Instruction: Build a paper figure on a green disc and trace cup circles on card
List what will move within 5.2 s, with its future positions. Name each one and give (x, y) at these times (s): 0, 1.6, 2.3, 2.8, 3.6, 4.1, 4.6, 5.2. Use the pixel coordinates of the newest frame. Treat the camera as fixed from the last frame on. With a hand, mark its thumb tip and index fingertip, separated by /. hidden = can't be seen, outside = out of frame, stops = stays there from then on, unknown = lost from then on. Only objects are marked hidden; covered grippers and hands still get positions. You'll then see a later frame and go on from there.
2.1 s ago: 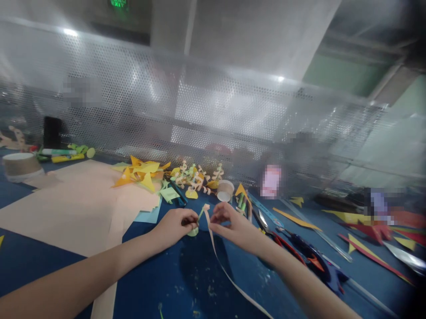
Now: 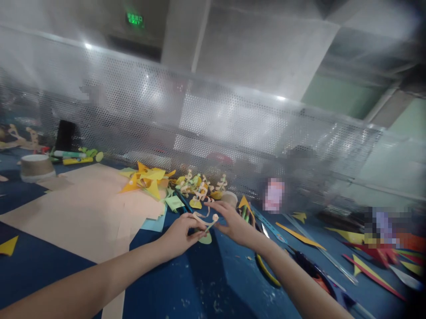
peach paper strip: (202, 217) (209, 227) (210, 218) (210, 217) (211, 214) (212, 215) (210, 212) (209, 211)
blue hot glue gun: (318, 275) (318, 275) (318, 275) (318, 275) (318, 275) (318, 275) (323, 274) (261, 238)
left hand: (206, 233)/(209, 234) (206, 237)/(212, 238) (205, 232)/(206, 234) (207, 232)/(202, 217) (206, 228)/(205, 223) (207, 227)/(206, 225) (205, 223)/(203, 220) (206, 222)/(203, 216)
right hand: (217, 222)/(206, 205) (200, 226)/(202, 228) (206, 211)/(208, 218) (209, 212)/(207, 217) (216, 223)/(214, 219) (259, 238)/(264, 247) (323, 280)/(334, 296) (251, 246)/(248, 256)

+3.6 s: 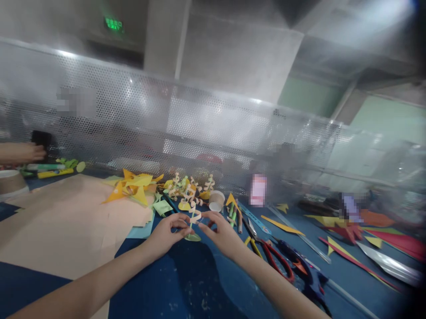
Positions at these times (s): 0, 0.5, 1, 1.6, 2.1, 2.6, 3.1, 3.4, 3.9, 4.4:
blue hot glue gun: (305, 268) (305, 268) (299, 259) (238, 233) (226, 231) stops
right hand: (200, 223)/(199, 220) (240, 233)/(245, 241) (299, 264)/(309, 278) (231, 242)/(230, 252) (217, 236)/(218, 247) (214, 237)/(213, 241) (215, 237)/(213, 237) (214, 238)/(214, 236) (216, 238)/(214, 234) (216, 238)/(213, 233)

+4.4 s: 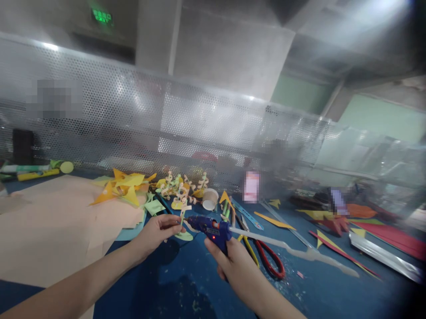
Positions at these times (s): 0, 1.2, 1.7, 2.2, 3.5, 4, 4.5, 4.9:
peach paper strip: (184, 209) (185, 210) (187, 215) (186, 217) (190, 221) (190, 220) (188, 221) (184, 216)
blue hot glue gun: (215, 230) (216, 231) (344, 237) hidden (297, 269) stops
right hand: (205, 238)/(204, 232) (207, 240)/(205, 236) (320, 235)/(304, 245) unknown

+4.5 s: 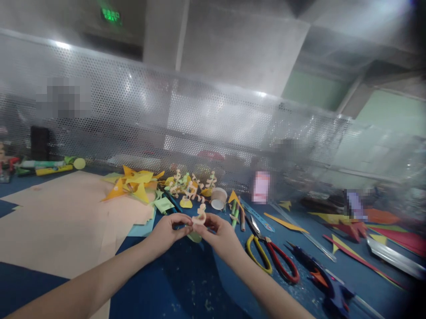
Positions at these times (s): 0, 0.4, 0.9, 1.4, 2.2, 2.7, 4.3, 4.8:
paper figure stem on green disc: (194, 232) (192, 227) (193, 233) (196, 244) (194, 233) (194, 231) (193, 228) (193, 226)
peach paper strip: (200, 220) (196, 215) (203, 218) (198, 231) (195, 220) (195, 216) stops
blue hot glue gun: (324, 276) (324, 276) (324, 276) (324, 276) (324, 276) (324, 276) (337, 231) (280, 170)
left hand: (196, 229)/(194, 229) (192, 223)/(191, 226) (195, 234)/(195, 231) (198, 240)/(199, 240) (196, 228)/(196, 232) (196, 228)/(193, 231) (195, 225)/(193, 224) (195, 224)/(194, 225)
right hand: (197, 225)/(198, 223) (221, 245)/(218, 245) (193, 256)/(199, 262) (191, 222)/(192, 221) (196, 229)/(198, 228) (197, 231)/(199, 232) (337, 249)/(360, 256) (271, 181)/(272, 179)

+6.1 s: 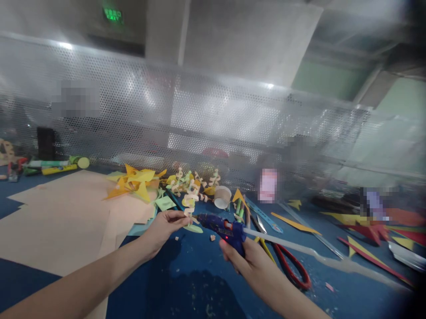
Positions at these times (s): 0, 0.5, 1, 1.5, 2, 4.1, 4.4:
paper figure stem on green disc: (191, 223) (191, 223) (192, 223) (192, 223) (193, 223) (193, 224) (196, 230)
peach paper strip: (189, 209) (190, 209) (190, 209) (191, 209) (191, 209) (191, 211) (197, 218)
blue hot glue gun: (226, 230) (225, 230) (226, 233) (227, 232) (227, 235) (304, 220) (294, 222)
left hand: (193, 220)/(192, 221) (194, 220)/(192, 220) (193, 220)/(191, 219) (193, 220)/(191, 219) (192, 220)/(191, 218) (195, 220)/(193, 220) (199, 228)/(196, 226)
right hand: (219, 240)/(223, 256) (219, 239)/(220, 251) (220, 243)/(218, 243) (221, 242)/(219, 243) (220, 242)/(215, 238) (292, 225)/(288, 250) unknown

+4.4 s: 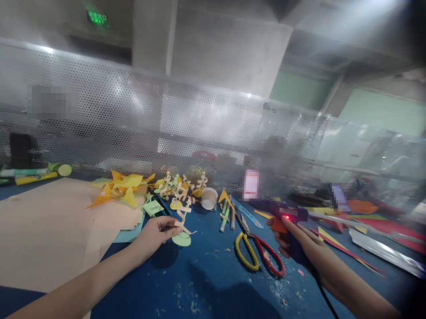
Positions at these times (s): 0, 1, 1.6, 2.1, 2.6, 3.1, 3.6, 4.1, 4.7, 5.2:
paper figure stem on green disc: (182, 232) (181, 242) (183, 239) (183, 241) (185, 246) (184, 249) (183, 246) (184, 244) (185, 251) (184, 252)
peach paper strip: (182, 220) (182, 229) (177, 225) (179, 229) (185, 232) (184, 234) (179, 231) (179, 232) (186, 236) (182, 237)
blue hot glue gun: (261, 217) (242, 223) (275, 227) (292, 230) (292, 240) (292, 256) stops
left hand: (184, 229)/(182, 228) (177, 241)/(180, 238) (182, 240)/(180, 240) (183, 243)/(181, 244) (184, 248)/(182, 244) (185, 250)/(181, 248) (189, 248)/(175, 254) (187, 247)/(170, 250) (187, 255)/(187, 250) (165, 251)/(176, 236)

